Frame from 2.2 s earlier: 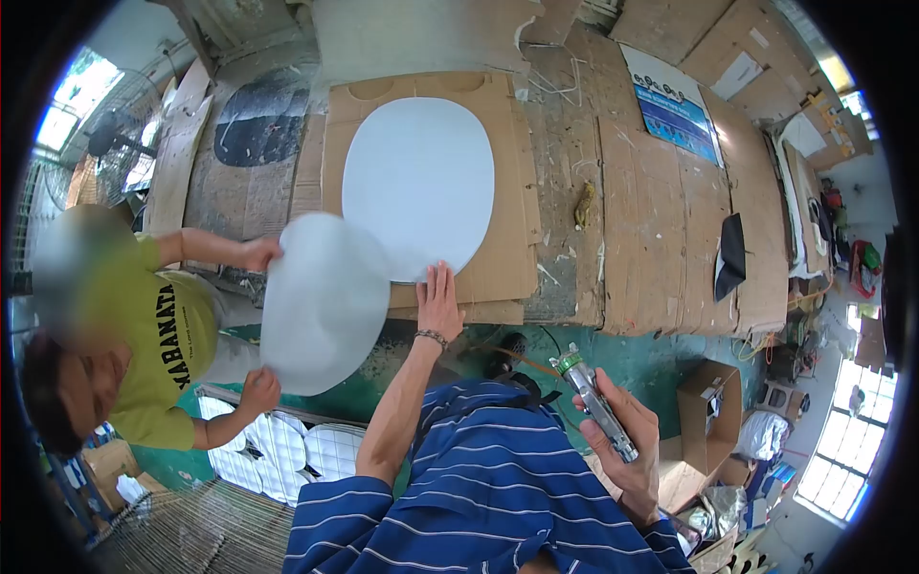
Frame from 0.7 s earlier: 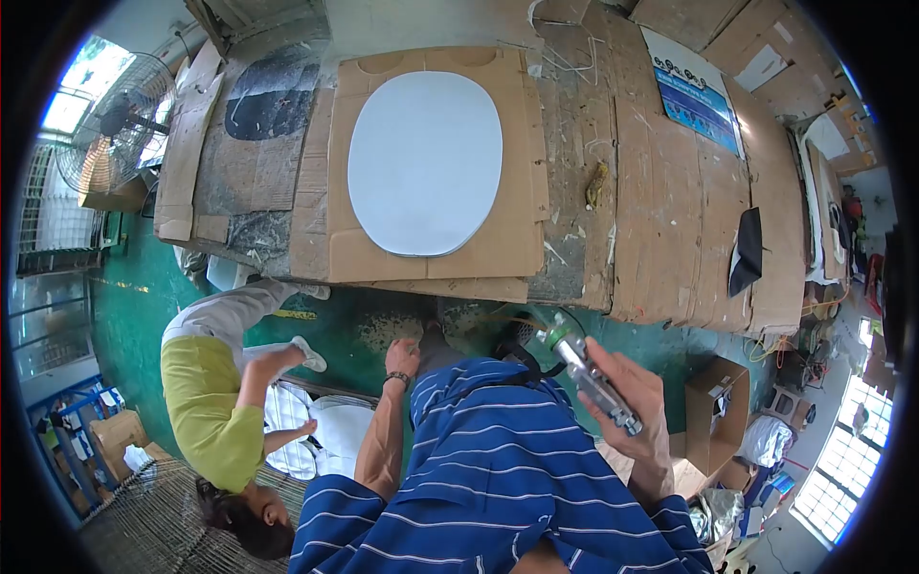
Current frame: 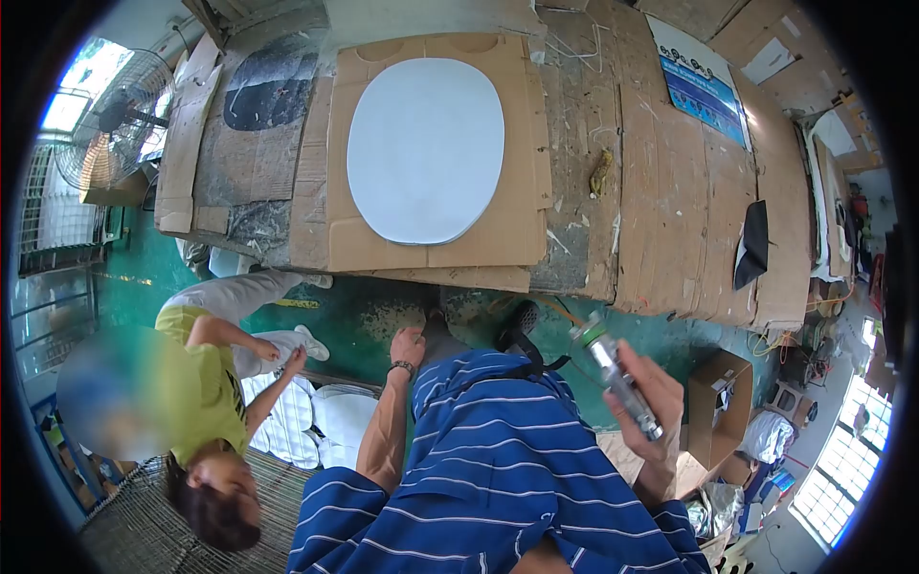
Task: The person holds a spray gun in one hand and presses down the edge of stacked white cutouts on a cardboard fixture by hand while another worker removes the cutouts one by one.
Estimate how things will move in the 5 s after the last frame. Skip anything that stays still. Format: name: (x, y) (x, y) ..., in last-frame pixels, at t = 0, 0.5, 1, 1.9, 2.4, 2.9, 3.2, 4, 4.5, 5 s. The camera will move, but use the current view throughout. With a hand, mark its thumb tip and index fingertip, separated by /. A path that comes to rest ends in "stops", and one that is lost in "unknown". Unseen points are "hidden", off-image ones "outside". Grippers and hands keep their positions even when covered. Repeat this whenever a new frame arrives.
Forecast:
silver spray gun with green collar: (617, 379) (644, 390) (634, 402) (586, 402) (598, 358) (591, 384) (636, 367) (614, 381) (634, 377) (623, 373)
left hand: (422, 338)/(419, 331) (434, 324)/(433, 313) (465, 292)/(463, 280) (440, 283)/(441, 271) (432, 291)/(434, 282) (434, 291)/(436, 282) (433, 291)/(436, 282) (434, 290)/(438, 281) (459, 274)/(463, 260) (482, 298)/(481, 276)
right hand: (604, 398)/(616, 347) (624, 407)/(642, 358) (625, 418)/(643, 369) (579, 418)/(585, 364) (580, 373)/(598, 317) (589, 405)/(593, 348) (623, 382)/(638, 328) (606, 396)/(616, 343) (626, 394)/(640, 342) (620, 392)/(632, 339)

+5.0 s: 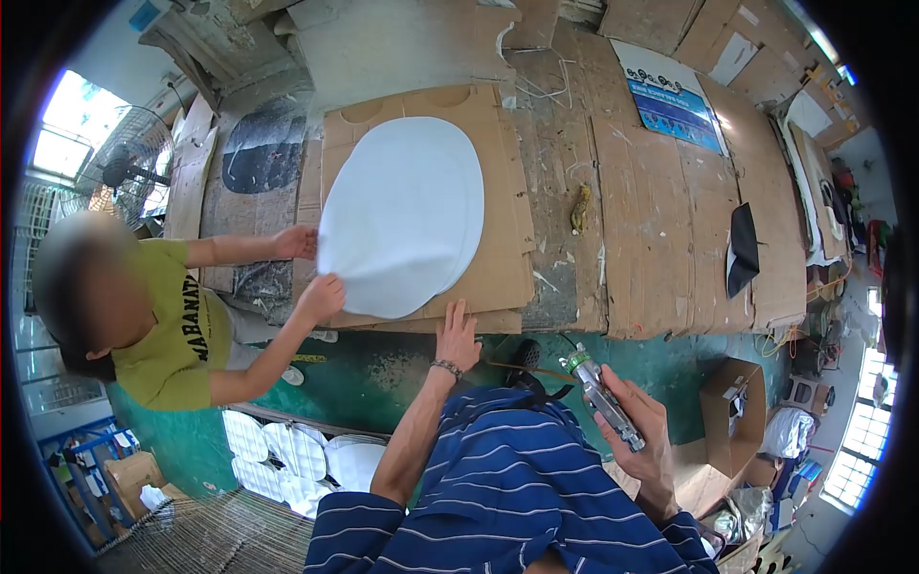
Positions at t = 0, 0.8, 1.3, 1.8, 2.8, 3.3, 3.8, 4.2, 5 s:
silver spray gun with green collar: (600, 399) (615, 392) (591, 382) (608, 396) (626, 395) (600, 387) (597, 399) (595, 407) (564, 401)
right hand: (601, 416)/(605, 367) (601, 406)/(611, 360) (583, 399)/(585, 345) (598, 419)/(600, 368) (617, 411)/(626, 363) (615, 435)/(622, 395) unknown

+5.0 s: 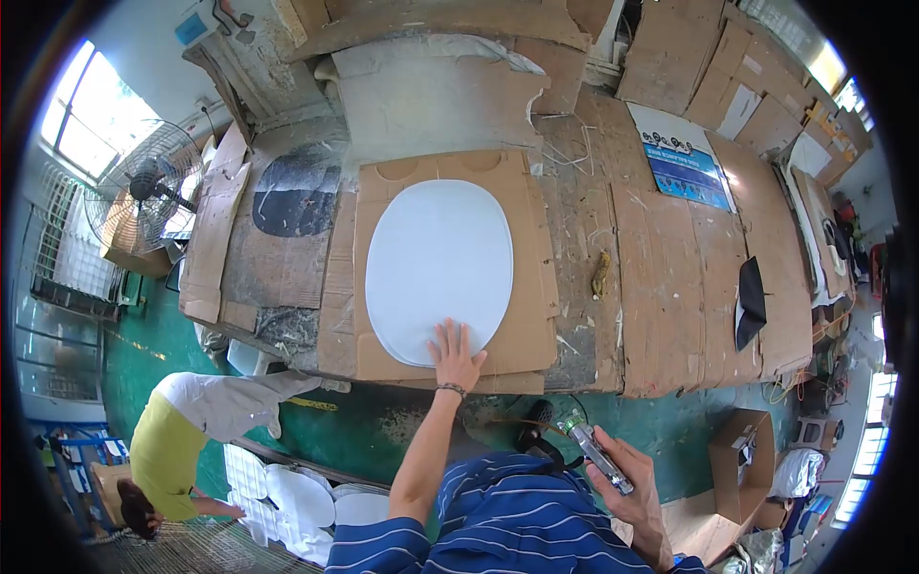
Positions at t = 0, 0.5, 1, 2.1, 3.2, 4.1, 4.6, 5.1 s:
silver spray gun with green collar: (596, 453) (595, 448) (622, 444) (613, 453) (622, 463) (628, 458) (619, 441) (597, 441)
left hand: (482, 353)/(460, 324) (487, 355)/(463, 325) (457, 417)/(453, 408) (438, 455)/(437, 454) (449, 400)/(442, 386) (499, 410)/(493, 386) stops
right hand: (590, 473)/(597, 429) (588, 464)/(593, 422) (609, 459)/(618, 415) (612, 474)/(611, 429) (616, 478)/(621, 435) (619, 472)/(628, 429) (616, 463)/(616, 432) (600, 464)/(598, 432)

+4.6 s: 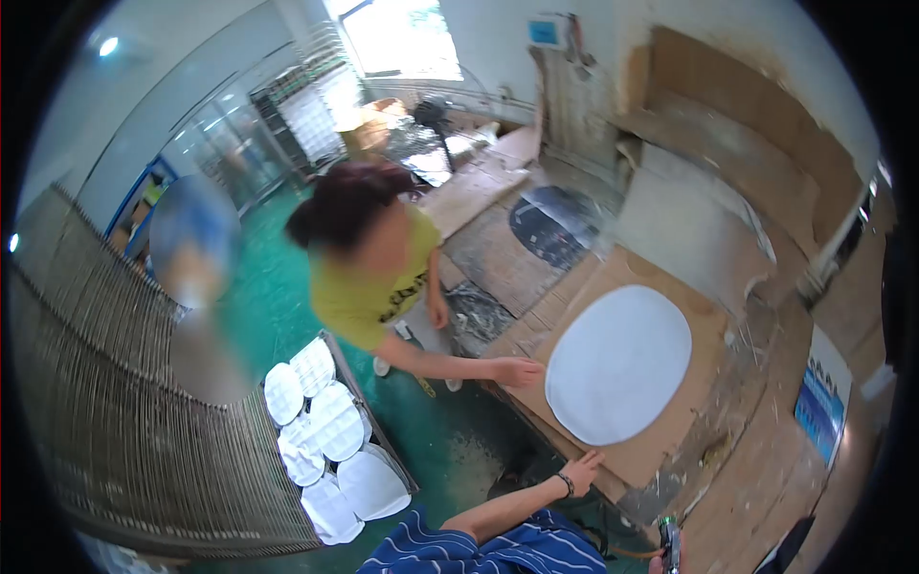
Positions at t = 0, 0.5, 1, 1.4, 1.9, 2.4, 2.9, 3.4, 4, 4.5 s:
silver spray gun with green collar: (671, 545) (663, 532) (662, 555) (648, 550) (652, 535) (659, 535) (653, 550) (686, 541) (680, 559) (678, 558)
left hand: (584, 487)/(589, 476) (584, 485)/(588, 474) (587, 488)/(594, 475) (576, 465)/(582, 452) (604, 468)/(613, 428) (553, 470)/(559, 456) (495, 489)/(494, 483) (497, 489)/(493, 485) (512, 482)/(509, 477) (578, 474)/(582, 463)
right hand: (656, 560)/(673, 538) (653, 549)/(667, 527) (650, 564)/(677, 537) (639, 564)/(667, 527) (637, 553)/(668, 512) (645, 548)/(672, 514) (646, 565)/(671, 527) (672, 545)/(698, 520) (663, 567)/(693, 538) (666, 564)/(684, 543)

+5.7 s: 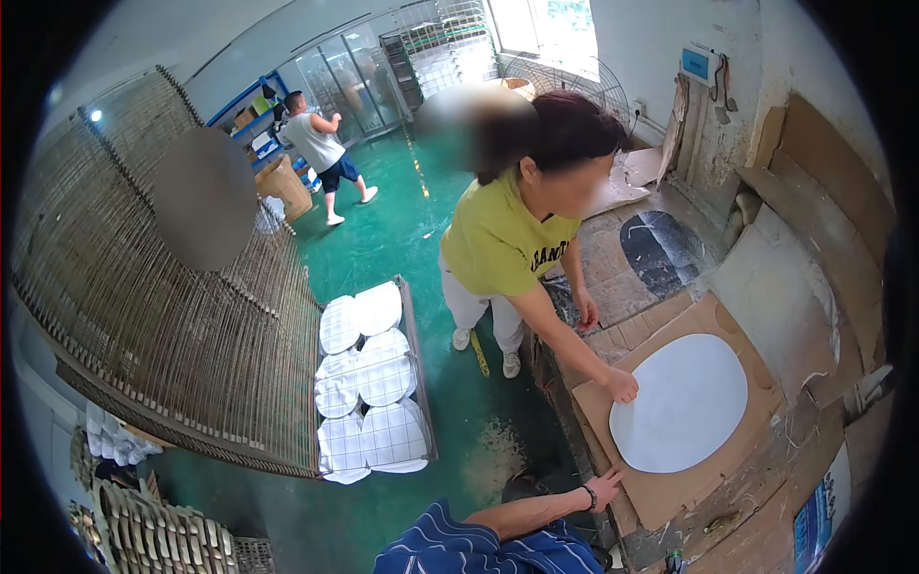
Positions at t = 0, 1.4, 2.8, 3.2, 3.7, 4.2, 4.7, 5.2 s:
silver spray gun with green collar: (673, 564) outside outside outside outside outside outside outside
left hand: (600, 503)/(608, 493) (598, 504)/(609, 492) (602, 507)/(614, 492) (603, 506)/(615, 492) (605, 505)/(618, 492) (616, 512)/(630, 499) (613, 494)/(620, 486) (613, 492)/(620, 485)
right hand: (664, 525)/(678, 505) outside/(691, 560) outside outside outside outside outside/(687, 567) outside

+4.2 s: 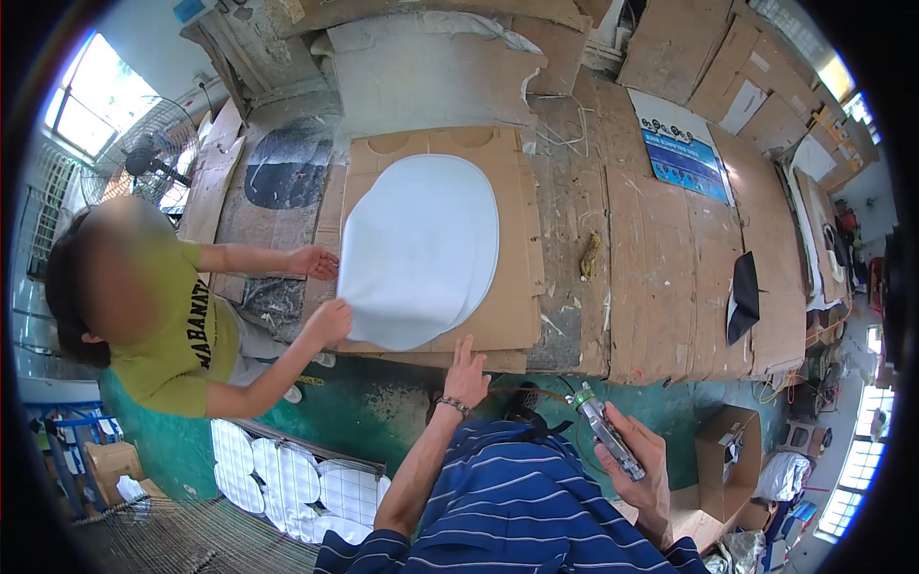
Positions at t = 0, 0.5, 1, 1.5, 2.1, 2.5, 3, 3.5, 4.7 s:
silver spray gun with green collar: (607, 435) (577, 446) (601, 429) (598, 407) (606, 439) (617, 400) hidden hidden (537, 466)
left hand: (486, 378)/(482, 357) (465, 369)/(461, 358) (463, 369)/(460, 359) (439, 407)/(437, 400) (442, 404)/(440, 398) (465, 378)/(462, 365) unknown
right hand: (597, 449)/(608, 405) (576, 458)/(574, 411) (594, 447)/(600, 402) (587, 421)/(597, 374) (604, 451)/(608, 404) (605, 422)/(607, 396) unknown

